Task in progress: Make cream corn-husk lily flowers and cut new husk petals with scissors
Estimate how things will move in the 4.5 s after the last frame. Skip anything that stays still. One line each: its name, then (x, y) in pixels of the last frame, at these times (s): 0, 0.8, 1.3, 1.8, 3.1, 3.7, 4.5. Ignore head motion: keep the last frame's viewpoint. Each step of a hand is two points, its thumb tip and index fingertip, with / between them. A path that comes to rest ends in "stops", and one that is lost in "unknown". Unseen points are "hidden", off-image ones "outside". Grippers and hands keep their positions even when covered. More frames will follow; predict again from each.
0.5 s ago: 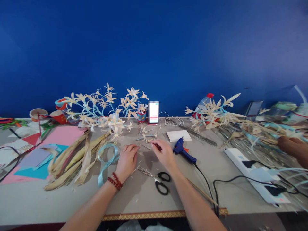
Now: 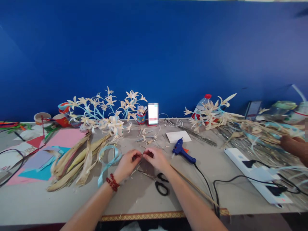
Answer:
wide cream corn husk: (86, 171) (86, 171) (86, 171) (86, 171) (142, 182) (144, 183) (144, 187)
left hand: (140, 158)/(142, 157) (134, 161)/(135, 164) (126, 187)/(124, 195) (74, 197)/(73, 199) (140, 187)/(141, 183) (144, 185)/(143, 189) (143, 185)/(143, 191)
right hand: (143, 156)/(143, 156) (140, 160)/(139, 161) (141, 172)/(144, 178) (149, 167)/(152, 173) (145, 188)/(149, 196) (145, 188)/(149, 190) (147, 188)/(149, 191)

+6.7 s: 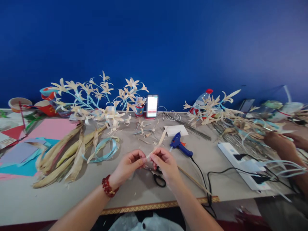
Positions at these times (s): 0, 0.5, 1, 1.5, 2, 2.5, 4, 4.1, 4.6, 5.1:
thin wooden stick: (190, 177) (178, 165) (144, 152) (142, 150) (144, 150) (143, 151) (156, 160) (159, 163) (179, 151) (180, 140)
narrow cream corn husk strip: (159, 142) (154, 142) (157, 140) (156, 143) (145, 141) (150, 147) (163, 147) (165, 146) (181, 142) (182, 131)
left hand: (147, 158)/(145, 161) (145, 154)/(145, 155) (143, 154)/(143, 156) (144, 154)/(144, 158) (143, 157)/(143, 161) (142, 157)/(143, 160) (138, 147)/(142, 143) (138, 143)/(142, 139) (139, 138)/(141, 140) (131, 128)/(133, 127)
right hand: (151, 154)/(152, 157) (180, 166)/(182, 169) (146, 157)/(146, 156) (145, 153)/(149, 164) (147, 154)/(148, 164) (146, 156)/(145, 164) (159, 163)/(154, 163) (160, 164)/(155, 165) (177, 152)/(173, 153) (177, 141)/(171, 143)

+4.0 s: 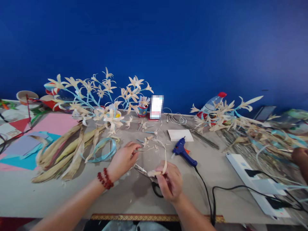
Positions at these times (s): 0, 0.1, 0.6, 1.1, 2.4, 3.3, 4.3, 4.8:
thin wooden stick: (155, 173) (158, 178) (183, 166) (185, 153) (153, 157) (151, 159) stops
narrow cream corn husk strip: (165, 156) (167, 155) (186, 153) (188, 140) (152, 156) (154, 154) (154, 150) (155, 151)
left hand: (138, 151)/(143, 148) (138, 146)/(143, 142) (140, 141)/(142, 143) (133, 129)/(135, 128) (149, 163)/(151, 165) (148, 163)/(150, 166) (149, 165)/(150, 168) (150, 166)/(151, 163)
right hand: (159, 174)/(154, 174) (160, 176)/(154, 176) (181, 165)/(175, 164) (182, 152)/(175, 153) (154, 161)/(153, 172) (152, 162)/(149, 174) (154, 164)/(154, 177) (154, 163)/(154, 176)

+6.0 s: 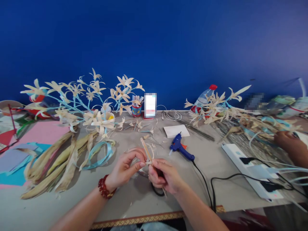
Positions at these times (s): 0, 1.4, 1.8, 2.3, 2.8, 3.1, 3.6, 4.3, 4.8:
thin wooden stick: (148, 157) (150, 159) (166, 157) (179, 155) (203, 205) (203, 205) (203, 205) (183, 177) (145, 160)
narrow cream corn husk strip: (152, 156) (153, 160) (155, 161) (147, 147) (145, 157) (147, 160) (167, 168) (147, 162) (167, 181)
left hand: (144, 163)/(144, 165) (146, 164)/(145, 166) (144, 161)/(143, 163) (141, 153)/(141, 155) (143, 161)/(144, 165) (141, 158)/(148, 167) (151, 175)/(148, 174) (145, 156)/(145, 157) (148, 162)/(145, 145)
right hand: (153, 161)/(156, 176) (155, 162)/(156, 176) (169, 160)/(173, 176) (180, 160)/(175, 157) (161, 166)/(156, 157) (147, 159)/(146, 163) (161, 157)/(159, 158) (188, 175)/(187, 176) (151, 168)/(150, 172)

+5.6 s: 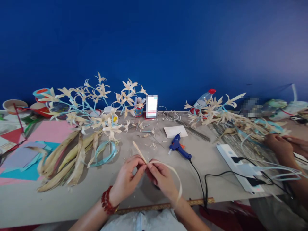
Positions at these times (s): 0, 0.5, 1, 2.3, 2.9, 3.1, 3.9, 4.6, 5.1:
thin wooden stick: (145, 160) (146, 163) (143, 164) (145, 168) (143, 168) (144, 169) (146, 169) (144, 174) (143, 174)
narrow cream corn husk strip: (175, 174) (154, 160) (155, 166) (150, 161) (150, 164) (148, 163) (152, 167) (153, 171) (154, 164)
left hand: (145, 166)/(146, 172) (142, 171)/(144, 175) (141, 169)/(143, 173) (139, 174)/(143, 176) (140, 172)/(143, 174) (141, 174)/(144, 175) (140, 177)/(142, 181) (143, 180)/(146, 182) (143, 178)/(145, 179)
right hand: (148, 163)/(148, 173) (149, 166)/(149, 178) (149, 169)/(146, 176) (148, 172)/(148, 187) (149, 173)/(145, 181) (148, 172)/(149, 188) (149, 175)/(151, 189) (149, 177)/(150, 193) (148, 183)/(146, 190)

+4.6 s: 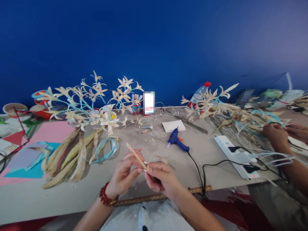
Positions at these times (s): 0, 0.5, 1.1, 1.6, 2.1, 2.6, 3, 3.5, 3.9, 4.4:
thin wooden stick: (142, 164) (141, 164) (142, 162) (141, 160) (142, 161) (144, 161) (142, 158) (148, 159) (148, 160) (155, 161)
narrow cream corn husk strip: (150, 161) (151, 155) (145, 165) (145, 152) (152, 159) (152, 160) (152, 154) (152, 166) (157, 157) (150, 168)
left hand: (141, 169)/(144, 171) (141, 168)/(143, 169) (142, 168)/(143, 170) (141, 168)/(143, 169) (142, 175)/(144, 169) (140, 166)/(141, 168) (141, 165)/(142, 167) (140, 165)/(139, 167) (146, 170)/(148, 163) (140, 165)/(141, 167)
right hand: (146, 166)/(149, 182) (145, 172)/(145, 179) (147, 166)/(151, 181) (146, 166)/(148, 181) (146, 165)/(149, 179) (149, 167)/(155, 182) (146, 164)/(148, 179) (153, 165)/(158, 181) (152, 163)/(153, 180) (162, 167)/(168, 185)

